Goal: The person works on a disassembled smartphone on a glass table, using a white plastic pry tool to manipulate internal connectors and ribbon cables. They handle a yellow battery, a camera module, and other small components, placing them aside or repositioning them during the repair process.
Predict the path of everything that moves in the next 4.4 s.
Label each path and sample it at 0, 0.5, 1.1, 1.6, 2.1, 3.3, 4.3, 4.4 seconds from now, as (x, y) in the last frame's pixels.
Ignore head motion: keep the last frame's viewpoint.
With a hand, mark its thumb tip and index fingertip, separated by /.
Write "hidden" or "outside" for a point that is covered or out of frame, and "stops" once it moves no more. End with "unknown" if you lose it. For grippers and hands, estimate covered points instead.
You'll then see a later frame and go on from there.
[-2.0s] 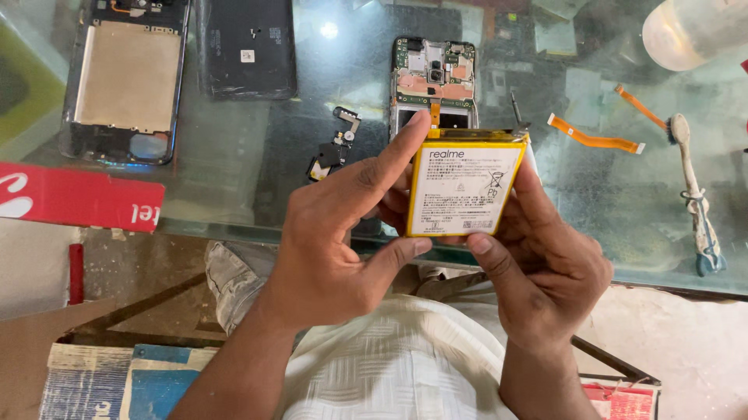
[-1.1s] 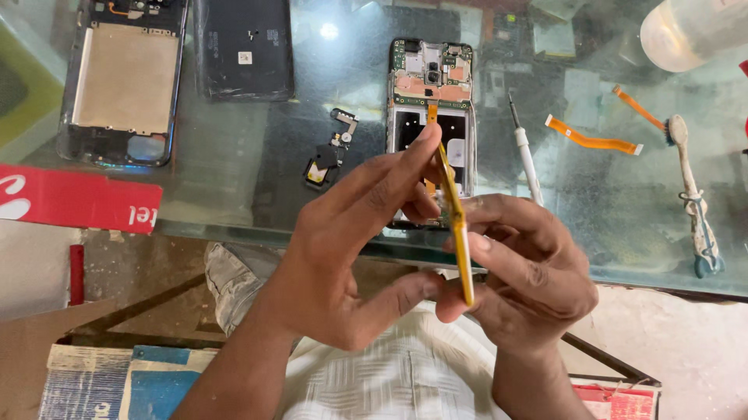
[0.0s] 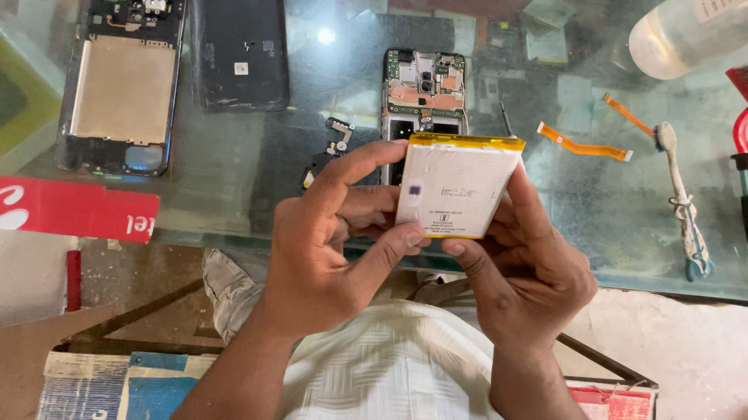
yellow-edged phone battery: (457, 187) (455, 183) (481, 240) (471, 280) (429, 270) (429, 148) (434, 162) (434, 165)
left hand: (413, 231)/(395, 145) (411, 242)/(390, 147) (446, 292)/(470, 233) (447, 293)/(472, 277) (409, 303)/(420, 256) (419, 202)/(422, 141) (410, 176)/(418, 127) (410, 174)/(417, 126)
right hand: (450, 230)/(516, 165) (450, 225)/(513, 162) (457, 315)/(481, 216) (496, 341)/(461, 281) (482, 312)/(453, 284) (492, 216)/(484, 193) (444, 238)/(466, 224) (445, 238)/(466, 224)

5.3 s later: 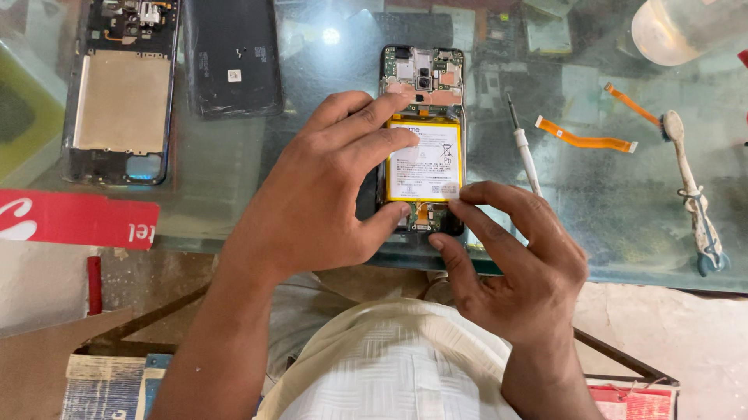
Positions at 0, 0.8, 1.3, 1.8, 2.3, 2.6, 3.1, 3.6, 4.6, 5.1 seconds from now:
yellow-edged phone battery: (424, 161) (427, 156) (426, 157) (422, 154) (422, 152) (423, 143) (445, 58) (264, 78) (278, 97) (278, 97)
left hand: (399, 213)/(409, 142) (398, 196)/(409, 153) (397, 195)/(410, 152) (403, 197)/(403, 134) (405, 197)/(403, 121) (405, 179)/(398, 132) (416, 80)/(406, 58) (244, 95)/(226, 78) (386, 228)/(380, 205) (418, 211)/(410, 206)
right hand: (439, 235)/(456, 204) (439, 235)/(454, 201) (439, 235)/(454, 200) (438, 233)/(457, 199) (439, 231)/(464, 211) (440, 230)/(470, 216) (443, 227)/(473, 229) (441, 227)/(468, 228) (515, 211)/(546, 194) (548, 190)/(559, 199)

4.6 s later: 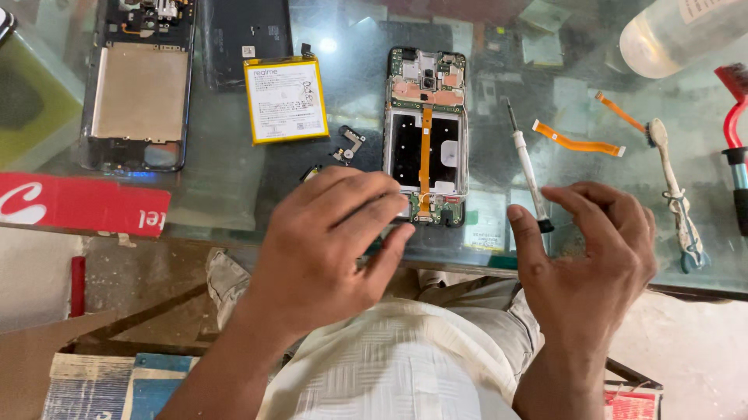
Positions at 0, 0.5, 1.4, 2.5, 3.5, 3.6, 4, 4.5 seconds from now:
white precision screwdriver: (528, 167) (534, 173) (573, 163) (469, 140) (634, 130) (639, 130) (672, 122) (642, 159)
left hand: (398, 224)/(395, 201) (429, 209)/(422, 203) (407, 201)/(420, 190) (390, 209)/(413, 183) (442, 228)/(443, 218) (453, 227)/(454, 218) (514, 229)/(519, 214) (485, 349)/(505, 331)
right hand: (520, 212)/(551, 195) (553, 192)/(563, 200) (586, 194)/(597, 203) (489, 199)/(473, 167) (587, 201)/(626, 186) (591, 202)/(631, 189) (612, 200)/(650, 185) (669, 212)/(657, 197)

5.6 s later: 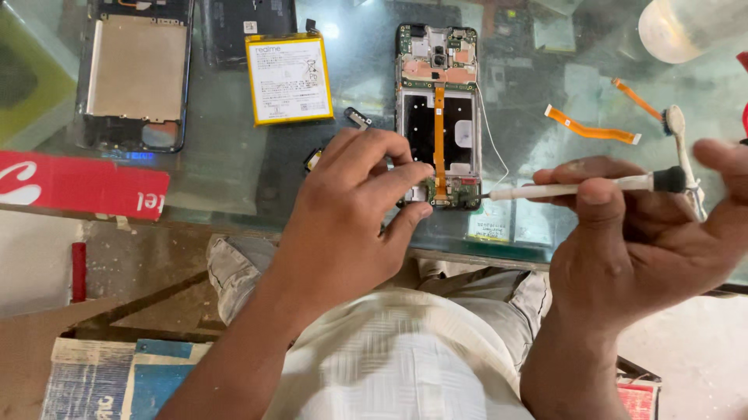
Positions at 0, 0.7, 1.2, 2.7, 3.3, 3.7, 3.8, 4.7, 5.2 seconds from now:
white precision screwdriver: (573, 189) (551, 175) (545, 175) (512, 189) (521, 186) (507, 173) (514, 168) (527, 187) (537, 179)
left hand: (420, 217)/(424, 182) (432, 218)/(432, 198) (433, 219)/(431, 196) (432, 220)/(430, 202) (432, 217)/(432, 199) (431, 217)/(431, 194) (433, 217)/(431, 194) (434, 215)/(432, 195) (437, 220)/(435, 199)
right hand: (623, 173)/(674, 164) (558, 162)/(641, 148) (555, 159)/(637, 148) (480, 213)/(565, 128) (503, 192)/(596, 137) (467, 199)/(570, 134) (473, 182)/(583, 131) (469, 207)/(588, 146) (465, 209)/(599, 131)

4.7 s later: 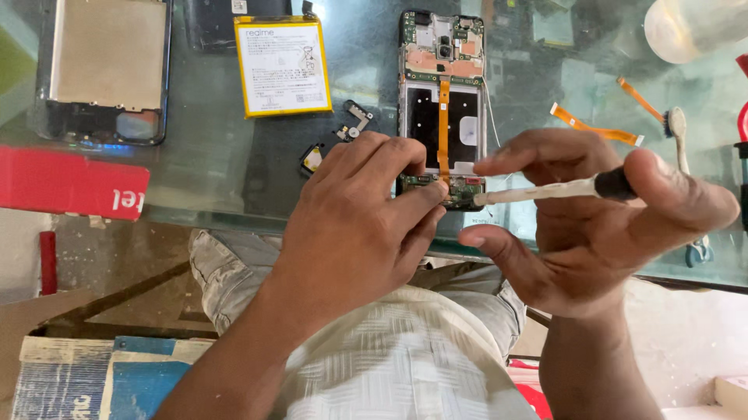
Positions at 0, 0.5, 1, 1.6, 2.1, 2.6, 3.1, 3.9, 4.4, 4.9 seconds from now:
white precision screwdriver: (549, 191) (556, 183) (526, 197) (538, 185) (528, 187) (535, 172) (580, 170) (683, 192) (672, 187) (670, 188)
left hand: (440, 216)/(438, 194) (443, 221)/(442, 198) (447, 223)/(450, 199) (445, 219)/(448, 199) (443, 219)/(442, 197) (437, 220)/(436, 200) (437, 221)/(439, 202) (446, 225)/(445, 223) (451, 220)/(449, 220) (432, 211)/(433, 200)
right hand: (480, 209)/(629, 152) (475, 210)/(638, 134) (467, 223)/(612, 152) (495, 208)/(640, 136) (472, 217)/(623, 136) (471, 195)/(622, 121) (511, 190)/(683, 154) (683, 189)/outside (674, 183)/outside (663, 188)/outside

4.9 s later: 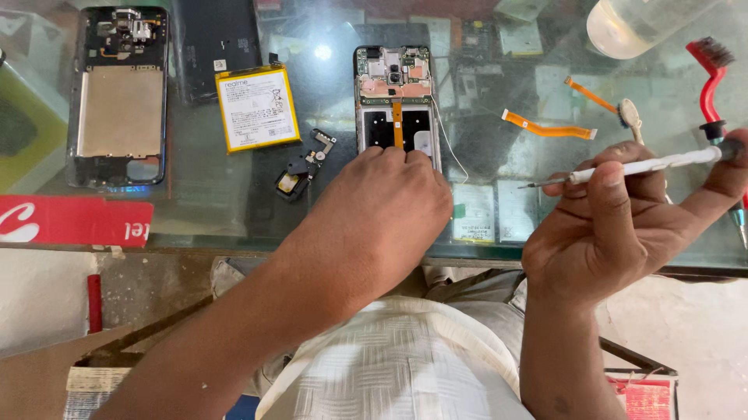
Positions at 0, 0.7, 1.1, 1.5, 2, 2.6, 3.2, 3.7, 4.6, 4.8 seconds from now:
white precision screwdriver: (635, 168) (655, 176) (645, 170) (634, 160) (507, 173) (499, 141) stops
left hand: (397, 215)/(400, 205) (531, 40)/(517, 42) (514, 27)/(507, 27) (495, 55)/(487, 40) (394, 221)/(389, 193) (390, 184)/(397, 173) (409, 179)/(406, 172) (404, 175)/(416, 166) (384, 187)/(391, 162) (399, 225)/(396, 199)
right hand: (613, 168)/(728, 148) (637, 168)/outside (627, 165)/outside (632, 159)/(725, 163) (528, 199)/(522, 203) (442, 211)/(439, 190) stops

